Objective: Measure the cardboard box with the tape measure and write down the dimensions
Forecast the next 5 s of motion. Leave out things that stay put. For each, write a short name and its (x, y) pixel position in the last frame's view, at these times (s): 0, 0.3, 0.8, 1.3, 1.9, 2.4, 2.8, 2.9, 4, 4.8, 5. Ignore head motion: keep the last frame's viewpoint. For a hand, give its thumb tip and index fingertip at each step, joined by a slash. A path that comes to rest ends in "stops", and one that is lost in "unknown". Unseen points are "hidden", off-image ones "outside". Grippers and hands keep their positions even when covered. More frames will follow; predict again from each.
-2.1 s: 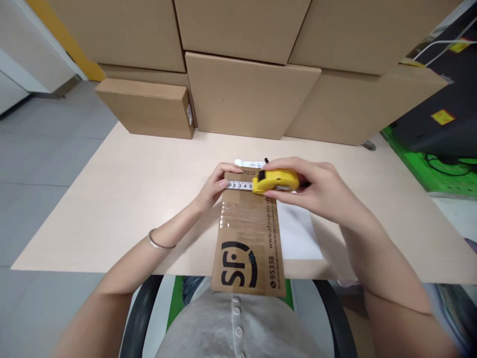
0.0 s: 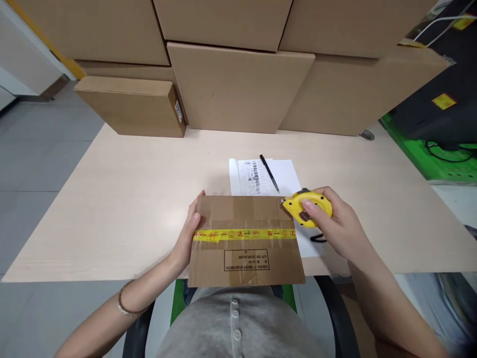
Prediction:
yellow tape measure: (309, 208) (268, 236) (263, 229) stops
black pen: (269, 173) (269, 173) (268, 169) (279, 167) (307, 179) (309, 178) (308, 178) (308, 179) (310, 179) stops
left hand: (198, 208)/(209, 195) (207, 213)/(206, 194) (205, 215)/(208, 198) (203, 210)/(205, 193) (197, 189)/(214, 191) (204, 192)/(219, 197) stops
right hand: (300, 200)/(303, 206) (264, 225)/(273, 226) (267, 176)/(275, 183) (278, 171)/(280, 180) (272, 182)/(285, 184) (271, 183)/(286, 187) (272, 185)/(285, 188) (273, 185)/(286, 188) (275, 184)/(289, 186) stops

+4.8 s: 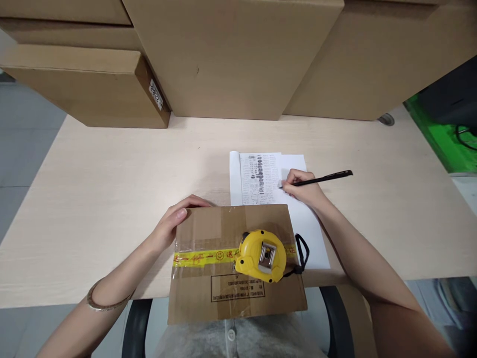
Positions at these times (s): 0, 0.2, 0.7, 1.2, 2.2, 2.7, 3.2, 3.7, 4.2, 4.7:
SF Express cardboard box: (236, 263) (235, 263) (236, 262) (235, 262) (227, 274) (234, 261) (237, 259) (239, 258) (237, 266) (234, 259)
yellow tape measure: (262, 256) (262, 256) (262, 256) (262, 256) (169, 271) (314, 250) (330, 247) (274, 250) (219, 266) (354, 255)
black pen: (320, 179) (320, 180) (321, 177) (281, 170) (272, 184) stops
left hand: (188, 206)/(209, 208) (188, 206)/(209, 208) (188, 206)/(208, 208) (165, 233)/(182, 210) (150, 226)/(193, 210) (178, 255)/(194, 229) (178, 250)/(193, 227) (178, 248)/(194, 224) (153, 223)/(182, 203) (133, 238)/(186, 215)
right hand: (278, 184)/(293, 187) (278, 184)/(294, 187) (278, 184)/(294, 186) (274, 179)/(290, 192) (167, 280)/(143, 265) (307, 264)/(302, 234) (321, 256)/(317, 226) (258, 275)/(265, 243) (209, 282)/(217, 255) (335, 250)/(329, 249)

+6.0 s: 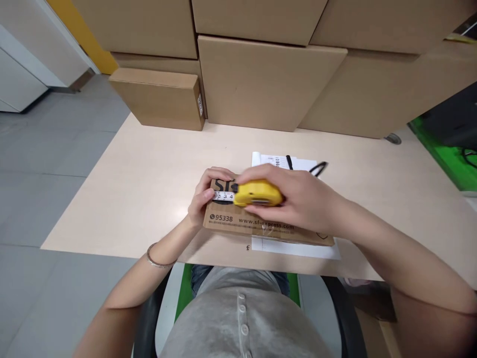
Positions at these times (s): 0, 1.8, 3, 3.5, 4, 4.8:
yellow tape measure: (258, 194) (383, 234) (260, 157) (319, 166) (325, 167) (317, 149)
left hand: (211, 189)/(226, 183) (206, 204)/(217, 177) unknown
right hand: (250, 208)/(234, 185) (376, 229)/(370, 228) (249, 171)/(247, 143) (303, 180)/(302, 155) (308, 180)/(310, 147) (320, 139)/(304, 143)

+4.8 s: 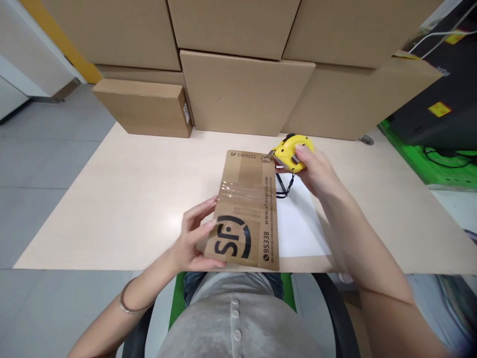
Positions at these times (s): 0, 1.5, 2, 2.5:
SF Express cardboard box: (246, 211) (250, 239) (249, 232) (247, 226)
yellow tape measure: (294, 152) (274, 231) stops
black pen: hidden (281, 170) (295, 159) (307, 174)
left hand: (222, 266)/(209, 235) (213, 204)/(213, 199) unknown
right hand: (293, 143)/(282, 147) (281, 179)/(282, 188) (288, 163)/(284, 175) (273, 176)/(284, 181)

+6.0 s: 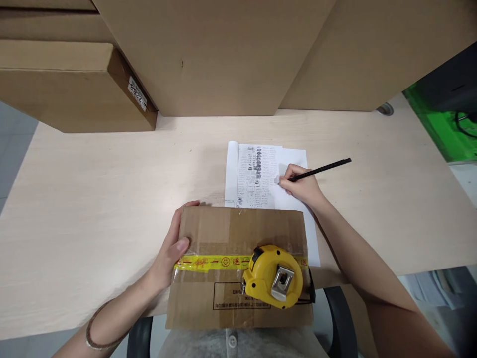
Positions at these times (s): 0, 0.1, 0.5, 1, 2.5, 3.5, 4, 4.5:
yellow tape measure: (274, 276) (274, 276) (274, 276) (274, 276) (343, 252) (371, 223) (434, 338) (407, 305)
black pen: (317, 170) (317, 171) (292, 166) (280, 207) stops
right hand: (276, 181)/(291, 183) (276, 181)/(290, 182) (279, 178)/(294, 191) (291, 228)/(280, 203) (332, 266)/(334, 229) (330, 219)/(340, 210) (414, 342)/(391, 302) unknown

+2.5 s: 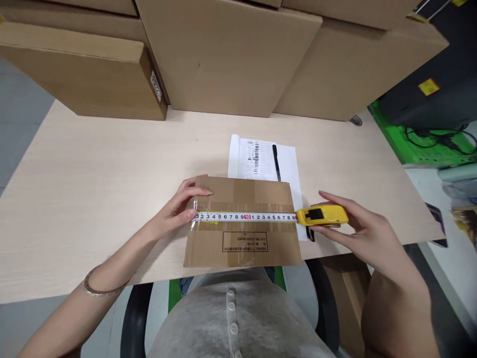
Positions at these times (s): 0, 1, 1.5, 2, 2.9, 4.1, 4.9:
SF Express cardboard box: (243, 221) (245, 223) (251, 203) (247, 207) (245, 207) hidden (241, 226)
yellow tape measure: (323, 215) (340, 182) (381, 250) (363, 229) (335, 196) (220, 226) (292, 152)
left hand: (195, 213)/(208, 195) (167, 185)/(190, 173) (125, 218)/(171, 186) (170, 224)/(190, 184) (176, 210)/(186, 195) unknown
right hand: (315, 226)/(317, 198) (312, 180)/(320, 178) (365, 249)/(354, 235) unknown

